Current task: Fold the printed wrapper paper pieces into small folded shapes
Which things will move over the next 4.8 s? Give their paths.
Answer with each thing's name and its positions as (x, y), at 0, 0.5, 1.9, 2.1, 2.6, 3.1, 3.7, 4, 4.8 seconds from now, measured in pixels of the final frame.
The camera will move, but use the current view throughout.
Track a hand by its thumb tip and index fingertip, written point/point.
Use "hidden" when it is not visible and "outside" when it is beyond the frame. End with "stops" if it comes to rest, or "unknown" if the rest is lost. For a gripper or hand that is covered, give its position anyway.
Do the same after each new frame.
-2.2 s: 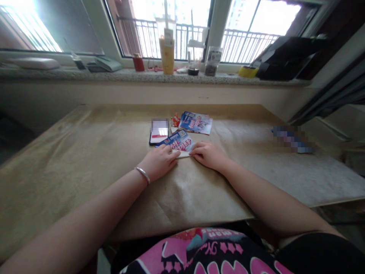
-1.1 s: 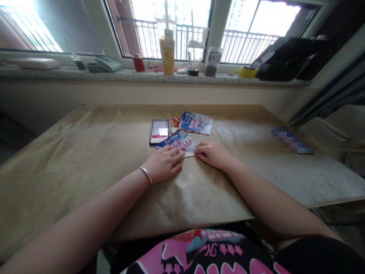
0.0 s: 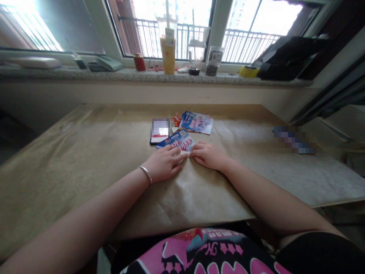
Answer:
left hand: (183, 167)/(188, 155) (183, 167)/(188, 157) (183, 167)/(188, 156) (183, 167)/(188, 156) (183, 166)/(188, 156) (186, 168)/(188, 157) (186, 166)/(188, 158) (183, 164)/(186, 159) (173, 159)/(180, 160)
right hand: (194, 157)/(189, 158) (196, 157)/(192, 159) (208, 155)/(204, 157) (209, 155)/(206, 157) (204, 153)/(199, 155) (196, 158)/(194, 159) stops

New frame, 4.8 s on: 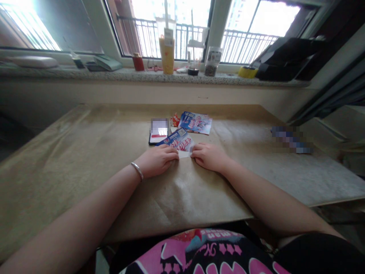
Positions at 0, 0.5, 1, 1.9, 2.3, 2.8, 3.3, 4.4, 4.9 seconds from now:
blue printed wrapper paper square: (181, 144) (182, 144) (181, 145) (182, 145) (183, 145) (190, 151) (191, 158) (191, 149) (190, 152)
left hand: (173, 160)/(180, 160) (167, 159)/(174, 163) (161, 158)/(169, 165) (158, 158)/(162, 165) (171, 160)/(176, 155) (175, 164)/(183, 161) (176, 165)/(182, 167) (177, 167)/(182, 156) (171, 161)/(180, 158)
right hand: (196, 158)/(193, 159) (197, 158)/(194, 160) (197, 158)/(194, 160) (207, 156)/(204, 158) (206, 151)/(206, 153) (202, 149)/(196, 141) (198, 151)/(195, 143) (203, 144)/(200, 137) (196, 156)/(192, 151)

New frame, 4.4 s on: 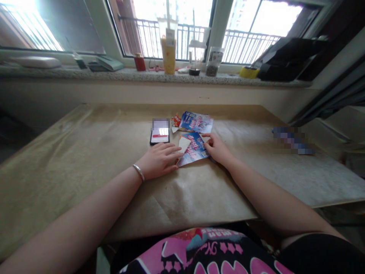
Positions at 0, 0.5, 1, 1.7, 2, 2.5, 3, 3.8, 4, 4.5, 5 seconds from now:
left hand: (178, 167)/(184, 155) (173, 161)/(181, 158) (178, 160)/(181, 157) (176, 159)/(179, 157) (176, 163)/(182, 156) (178, 166)/(186, 156) (178, 165)/(187, 155) (177, 166)/(187, 157) (178, 166)/(186, 157) (177, 164)/(187, 157) (176, 162)/(186, 158)
right hand: (204, 144)/(201, 137) (197, 155)/(194, 151) (195, 166)/(188, 152) (198, 155)/(195, 158) (201, 153)/(202, 158) (202, 149)/(205, 154) (202, 148)/(206, 151) (193, 154)/(196, 153) (191, 156)/(195, 156) (191, 153)/(194, 154) (190, 154)/(193, 153)

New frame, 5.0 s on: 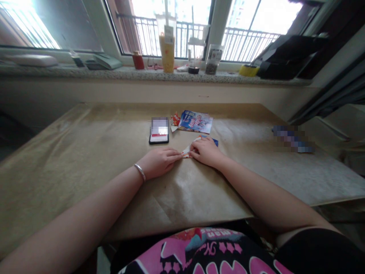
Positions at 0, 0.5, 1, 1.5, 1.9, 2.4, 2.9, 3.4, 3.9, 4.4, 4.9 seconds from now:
left hand: (175, 161)/(185, 158) (176, 161)/(184, 157) (176, 159)/(184, 158) (179, 159)/(187, 157) (178, 159)/(186, 158) (177, 161)/(188, 157) (174, 160)/(184, 158) (173, 159)/(179, 159) (169, 158)/(177, 160) (177, 162)/(186, 156) (178, 164)/(187, 158)

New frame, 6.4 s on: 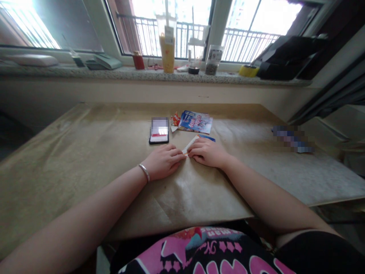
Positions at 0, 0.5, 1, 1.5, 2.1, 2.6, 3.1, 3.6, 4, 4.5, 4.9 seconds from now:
left hand: (180, 163)/(187, 158) (179, 164)/(188, 158) (180, 164)/(188, 158) (180, 164)/(187, 158) (179, 162)/(185, 159) (176, 162)/(182, 161) (173, 163)/(178, 164) (172, 163)/(177, 165) (173, 164)/(177, 166) (172, 164)/(175, 166) (175, 162)/(178, 163)
right hand: (194, 156)/(189, 159) (195, 155)/(193, 159) (199, 155)/(197, 158) (197, 155)/(195, 157) (204, 153)/(202, 155) (208, 152)/(206, 155) (210, 152)/(208, 155) (213, 151)/(207, 154) (214, 151)/(210, 154) (214, 149)/(212, 149) (199, 149)/(203, 146)

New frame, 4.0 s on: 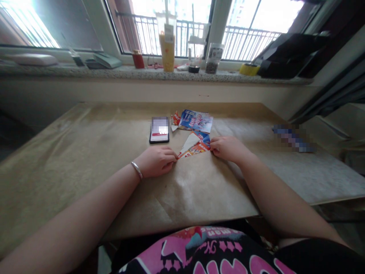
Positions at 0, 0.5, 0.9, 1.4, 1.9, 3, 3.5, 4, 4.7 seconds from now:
blue printed wrapper paper square: (195, 145) (195, 146) (191, 148) (187, 155) (187, 156) (189, 157) (188, 157) (187, 157) (186, 153)
left hand: (173, 163)/(177, 164) (172, 163)/(175, 165) (175, 161)/(178, 162) (176, 164)/(183, 152) (180, 166)/(184, 150) (179, 164)/(183, 141) (170, 156)/(175, 155) (166, 159)/(168, 160) (166, 156)/(165, 156)
right hand: (215, 150)/(211, 153) (214, 147)/(213, 148) (199, 148)/(203, 144) (194, 153)/(191, 148) (195, 150)/(192, 147) (199, 164)/(192, 151) (199, 164)/(192, 150) (201, 164)/(195, 155) (205, 158)/(195, 156)

